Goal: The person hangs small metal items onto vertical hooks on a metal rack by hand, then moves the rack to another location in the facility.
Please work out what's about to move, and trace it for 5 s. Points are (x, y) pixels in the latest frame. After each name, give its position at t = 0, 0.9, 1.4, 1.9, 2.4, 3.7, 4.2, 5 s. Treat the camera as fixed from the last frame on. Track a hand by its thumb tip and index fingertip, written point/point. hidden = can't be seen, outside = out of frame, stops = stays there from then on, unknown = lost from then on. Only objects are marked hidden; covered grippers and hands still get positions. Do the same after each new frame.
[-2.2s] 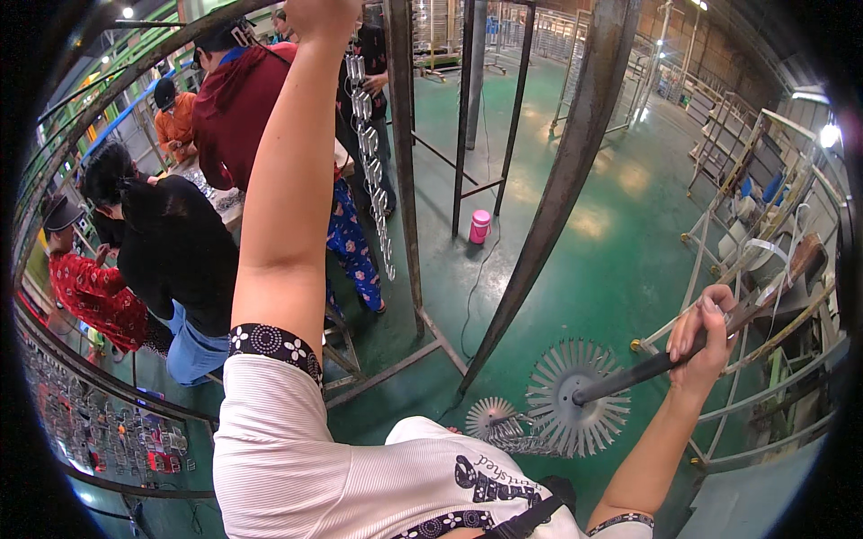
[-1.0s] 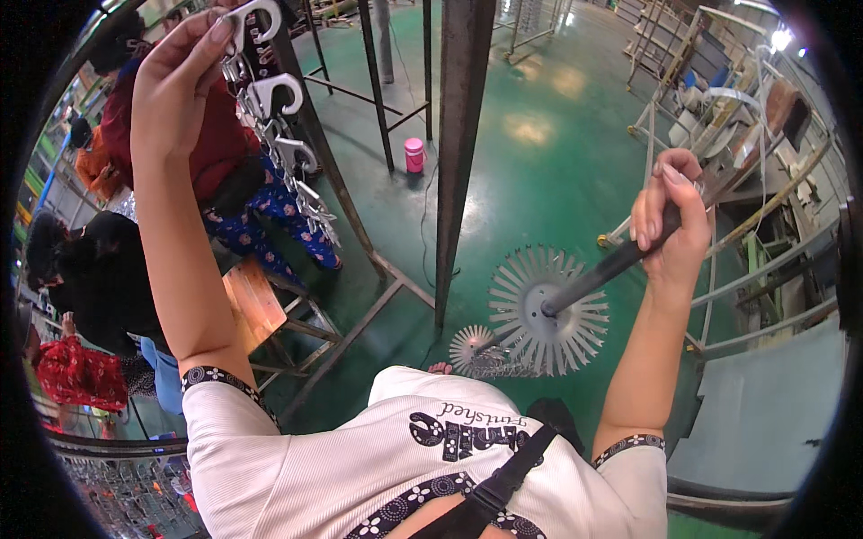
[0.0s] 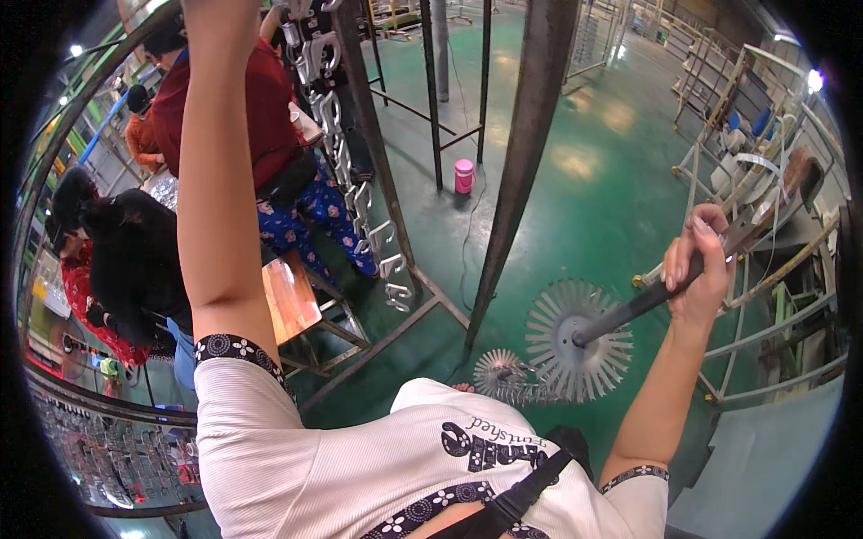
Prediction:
metal pole rack with spoked discs and white ribbon: (578, 340) (585, 316) (579, 313) (562, 343) (577, 337) (589, 318) stops
string of silver metal hooks: (345, 172) (489, 352) (497, 363) hidden hidden hidden hidden hidden
string of silver metal hooks: hidden (321, 135) (321, 135) (321, 135) (310, 111) (436, 303) (505, 364) hidden
left hand: outside (492, 336)/(497, 326) (502, 354)/(509, 344) (277, 32)/(266, 29) outside (435, 273)/(436, 264) (500, 358)/(505, 347) (469, 309)/(477, 293)
right hand: (700, 222)/(693, 217) (705, 209)/(683, 200) (698, 206)/(677, 196) (707, 224)/(692, 215) (705, 223)/(693, 216) (710, 222)/(686, 211) (707, 230)/(679, 216) (702, 212)/(675, 202)

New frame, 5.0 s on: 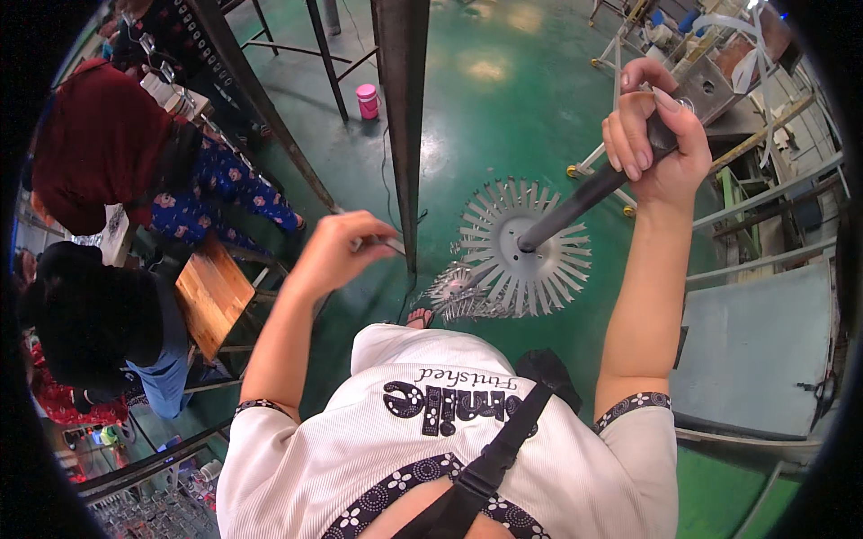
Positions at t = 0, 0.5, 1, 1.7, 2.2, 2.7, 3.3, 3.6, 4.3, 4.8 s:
metal pole rack with spoked discs and white ribbon: (525, 245) (505, 274) (514, 269) (522, 259) (545, 269) (587, 297) (649, 214) (655, 103) (594, 2) outside
string of silver metal hooks: (196, 112) (196, 112) (196, 112) (178, 111) (349, 232) (471, 292) (493, 292) hidden hidden hidden
right hand: (669, 97)/(625, 84) (669, 101)/(642, 85) (677, 114)/(656, 103) (680, 129)/(658, 115) (726, 192)/(691, 163) (740, 231)/(705, 204) (736, 167)/(711, 153) (707, 70)/(688, 64) outside outside

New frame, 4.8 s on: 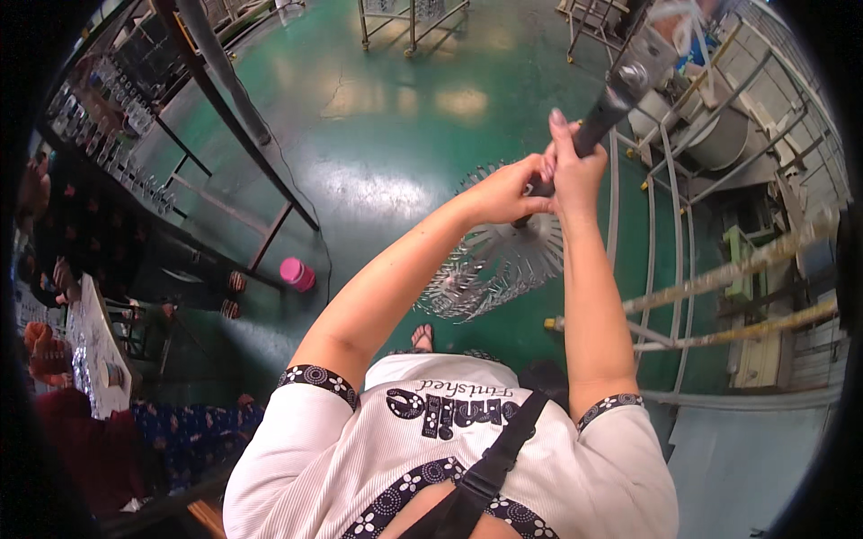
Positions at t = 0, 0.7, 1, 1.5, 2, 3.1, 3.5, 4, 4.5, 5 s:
metal pole rack with spoked discs and white ribbon: (519, 224) (523, 25) (528, 2) outside outside outside outside stops
left hand: (554, 199)/(551, 178) (365, 175)/(363, 178) (399, 126)/(398, 127) outside/(451, 0) outside outside outside outside outside outside
right hand: (556, 115)/(560, 146) outside/(543, 7) outside outside outside outside outside outside stops

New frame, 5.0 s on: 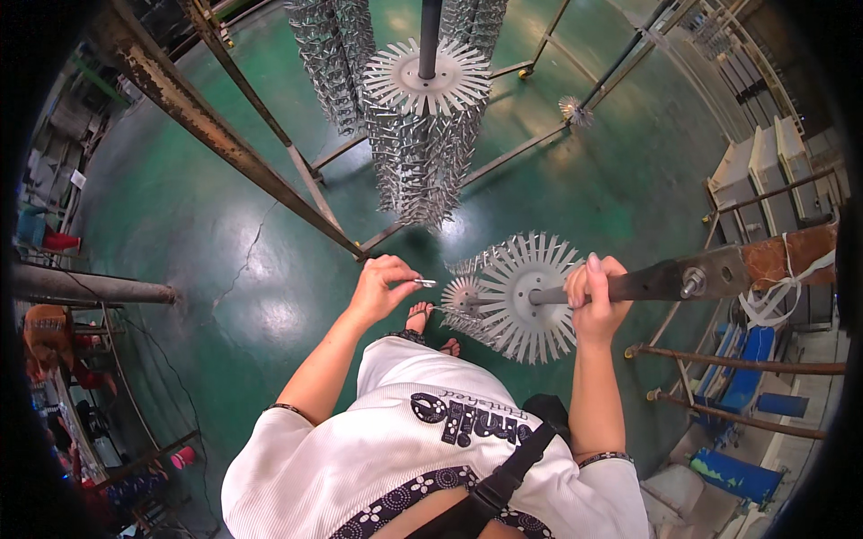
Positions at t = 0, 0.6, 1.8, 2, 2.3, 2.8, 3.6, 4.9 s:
metal pole rack with spoked discs and white ribbon: (535, 296) (547, 298) (587, 240) (617, 225) (648, 195) (655, 140) (664, 118) (663, 112)
string of silver metal hooks: (423, 286) (470, 297) hidden hidden hidden hidden hidden hidden
string of silver metal hooks: hidden hidden hidden hidden hidden hidden (540, 130) (612, 163)
left hand: (414, 287)/(416, 279) (462, 313)/(469, 306) (476, 221)/(478, 211) (497, 200)/(497, 192) (502, 149)/(495, 143) (520, 127)/(511, 122) (529, 120)/(523, 123) (608, 171)/(606, 162)
right hand: (595, 258)/(594, 290) (599, 268)/(598, 295) (644, 208)/(643, 235) (659, 186)/(660, 211) (676, 151)/(680, 176) (678, 104)/(682, 123) (670, 76)/(678, 93) (662, 81)/(672, 93)

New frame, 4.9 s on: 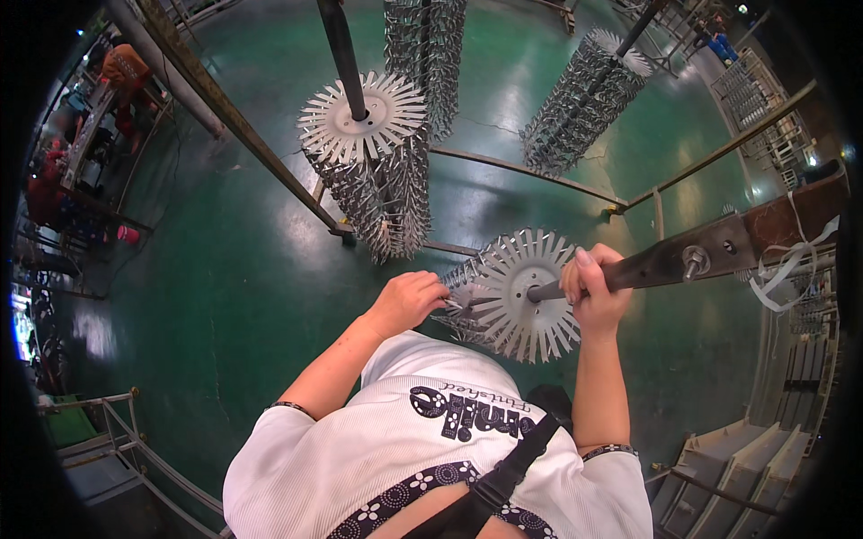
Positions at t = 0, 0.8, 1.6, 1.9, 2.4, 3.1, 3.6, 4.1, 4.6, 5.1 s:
metal pole rack with spoked discs and white ribbon: (534, 294) (531, 302) (575, 325) (587, 330) (577, 325) (540, 310) (528, 305) (527, 313) (529, 317) (525, 320)
metal pole rack with spoked discs, full of hooks: (367, 139) (367, 139) (367, 139) (375, 133) (369, 128) (367, 116) (373, 118) (374, 135) (365, 138) (365, 138)
left hand: (440, 307)/(442, 295) (451, 316)/(456, 303) (355, 46)/(312, 39) (364, 21)/(345, 44) (364, 18)/(351, 43) (378, 22)/(354, 35) (385, 37)/(365, 41) (384, 63)/(366, 54) (299, 123)/(291, 124) (338, 182)/(329, 177)
right hand: (581, 252)/(589, 282) (582, 262)/(589, 292) (632, 286)/(632, 312) (639, 287)/(640, 313) (642, 285)/(638, 314) (608, 274)/(607, 301) (601, 269)/(597, 302) (609, 273)/(603, 306) (614, 270)/(607, 302) (604, 273)/(598, 305)

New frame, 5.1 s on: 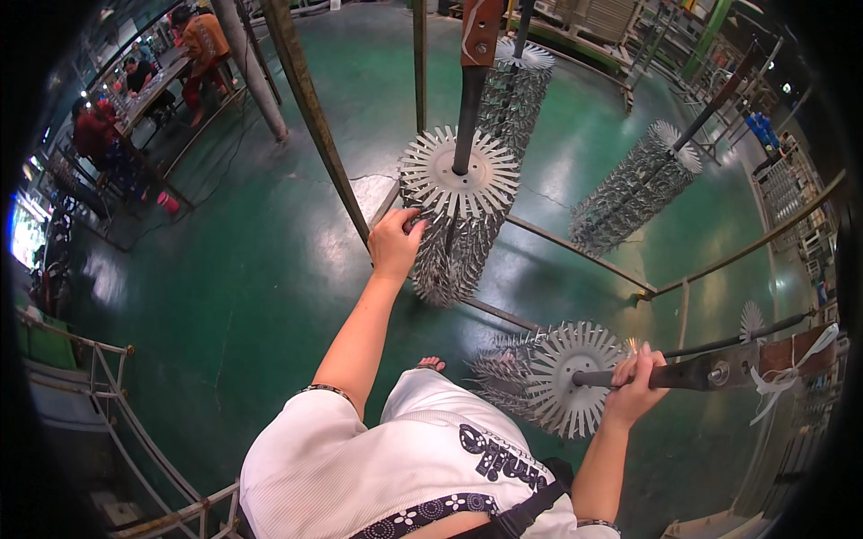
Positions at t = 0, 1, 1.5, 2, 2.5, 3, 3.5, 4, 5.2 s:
metal pole rack with spoked discs and white ribbon: (577, 379) (579, 368) (581, 349) (577, 356) (576, 353) (574, 356) (580, 365) (609, 375) (671, 319)
string of silver metal hooks: (421, 247) (403, 248) (425, 287) (486, 347) (507, 354) hidden hidden hidden hidden
left hand: (425, 224)/(417, 216) (386, 222)/(379, 217) (417, 265)/(414, 259) (479, 341)/(480, 332) (498, 361)/(499, 353) (489, 301)/(485, 293) (478, 244)/(470, 233) (503, 241)/(494, 230) (512, 234)/(505, 230)
right hand: (648, 347)/(639, 372) (651, 335)/(645, 364) (633, 320)/(631, 344) (625, 339)/(624, 360) (619, 339)/(619, 361) (625, 342)/(623, 363) (630, 347)/(627, 370) (655, 357)/(652, 379) (709, 285)/(710, 304)

